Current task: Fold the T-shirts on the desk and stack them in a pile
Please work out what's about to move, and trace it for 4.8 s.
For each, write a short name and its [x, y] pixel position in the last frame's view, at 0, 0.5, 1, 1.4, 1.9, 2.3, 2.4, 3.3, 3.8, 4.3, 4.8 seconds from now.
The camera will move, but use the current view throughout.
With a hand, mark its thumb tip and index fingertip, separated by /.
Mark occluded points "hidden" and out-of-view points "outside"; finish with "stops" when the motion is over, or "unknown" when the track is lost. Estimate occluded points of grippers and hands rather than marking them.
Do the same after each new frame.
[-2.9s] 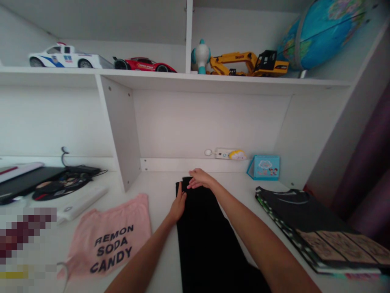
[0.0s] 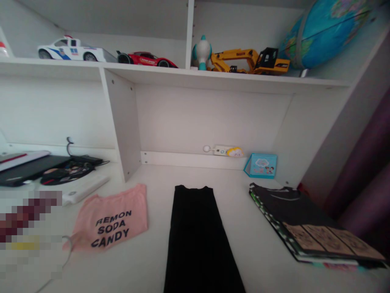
black T-shirt with white lettering: hidden [197, 221] [198, 219] [198, 220] [205, 215] [205, 219] [209, 221] [211, 240] [229, 243] [310, 209] [298, 215]

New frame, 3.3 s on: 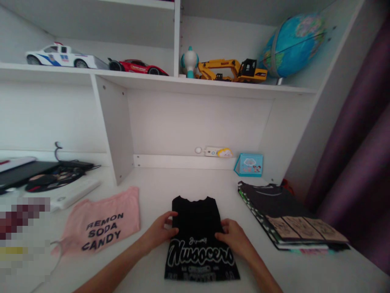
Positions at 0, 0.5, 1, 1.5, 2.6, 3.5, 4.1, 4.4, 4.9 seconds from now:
black T-shirt with white lettering: [200, 236] [216, 237] [291, 202] [281, 209] [275, 210] stops
pink T-shirt printed REMON SODA CANDY: [102, 224] [102, 224] [102, 224] [102, 224] [185, 206] [194, 181] [184, 192] [183, 198] [185, 224]
left hand: [178, 230]/[178, 215] [197, 224]/[192, 205] [267, 200]/[257, 181] [216, 208]/[216, 196] [192, 193]/[197, 193] [163, 131]/[162, 133] [176, 162]/[165, 142] [175, 224]/[170, 196] [146, 240]/[155, 239]
right hand: [217, 236]/[216, 227] [232, 226]/[229, 221] [301, 191]/[300, 189] [273, 210]/[269, 200] [214, 204]/[207, 187] [249, 137]/[248, 137] [220, 152]/[224, 133] [215, 222]/[210, 199] [229, 245]/[228, 254]

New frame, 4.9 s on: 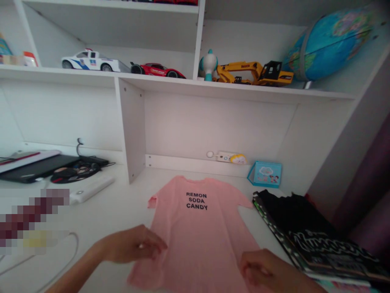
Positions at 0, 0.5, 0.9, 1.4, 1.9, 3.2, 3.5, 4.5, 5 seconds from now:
pink T-shirt printed REMON SODA CANDY: [198, 232] [199, 231] [199, 232] [198, 231] [198, 231] [188, 231] [195, 220] [187, 217] [207, 184]
left hand: [158, 244]/[167, 244] [158, 198]/[159, 198] [156, 191]/[161, 191] [159, 177]/[161, 180] [162, 185]/[167, 171] [218, 203]/[219, 207] [226, 159]/[227, 163] [160, 130]/[159, 130] [146, 179]/[152, 176]
right hand: [245, 262]/[244, 272] [243, 226]/[239, 222] [243, 225]/[239, 222] [243, 225]/[239, 223] [243, 226]/[239, 222] [222, 243]/[225, 214] [176, 242]/[184, 212] [276, 149]/[270, 150] [285, 194]/[277, 185]

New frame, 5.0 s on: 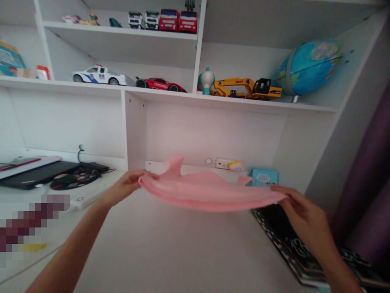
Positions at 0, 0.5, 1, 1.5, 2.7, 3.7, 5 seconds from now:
pink T-shirt printed REMON SODA CANDY: [206, 190] [202, 233] [200, 241] [197, 239] [195, 239] [195, 238] [198, 241]
left hand: [150, 185]/[155, 182] [187, 222]/[189, 210] [181, 215]/[182, 208] [166, 188]/[165, 191] [147, 194]/[146, 191] [176, 217]/[175, 203] [148, 192]/[146, 194]
right hand: [278, 200]/[271, 191] [223, 223]/[221, 214] [219, 236]/[219, 222] unknown

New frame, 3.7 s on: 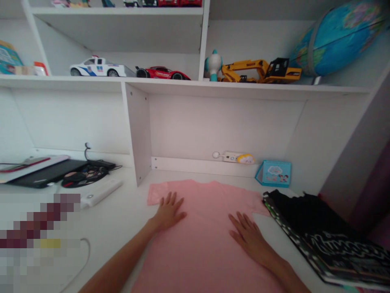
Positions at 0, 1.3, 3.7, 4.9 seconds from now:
pink T-shirt printed REMON SODA CANDY: [206, 233] [210, 236] [219, 236] [208, 238]
left hand: [185, 213]/[183, 198] [156, 187]/[154, 189] [200, 210]/[202, 200] [193, 203]/[193, 197]
right hand: [232, 232]/[231, 217] outside/[136, 285] unknown

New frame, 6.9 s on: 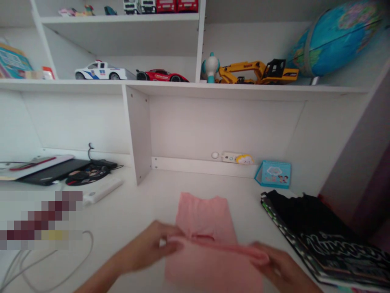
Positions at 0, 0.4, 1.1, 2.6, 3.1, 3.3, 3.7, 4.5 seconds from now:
pink T-shirt printed REMON SODA CANDY: [208, 244] [204, 227] [204, 226] [206, 210] [205, 214] [201, 214] [203, 225] [199, 227]
left hand: [181, 244]/[184, 247] [186, 198]/[187, 200] [182, 198]/[181, 190] [189, 197]/[190, 193] [202, 211]/[200, 204] [194, 213]/[196, 199] [188, 204]/[189, 193] [181, 202]/[178, 197]

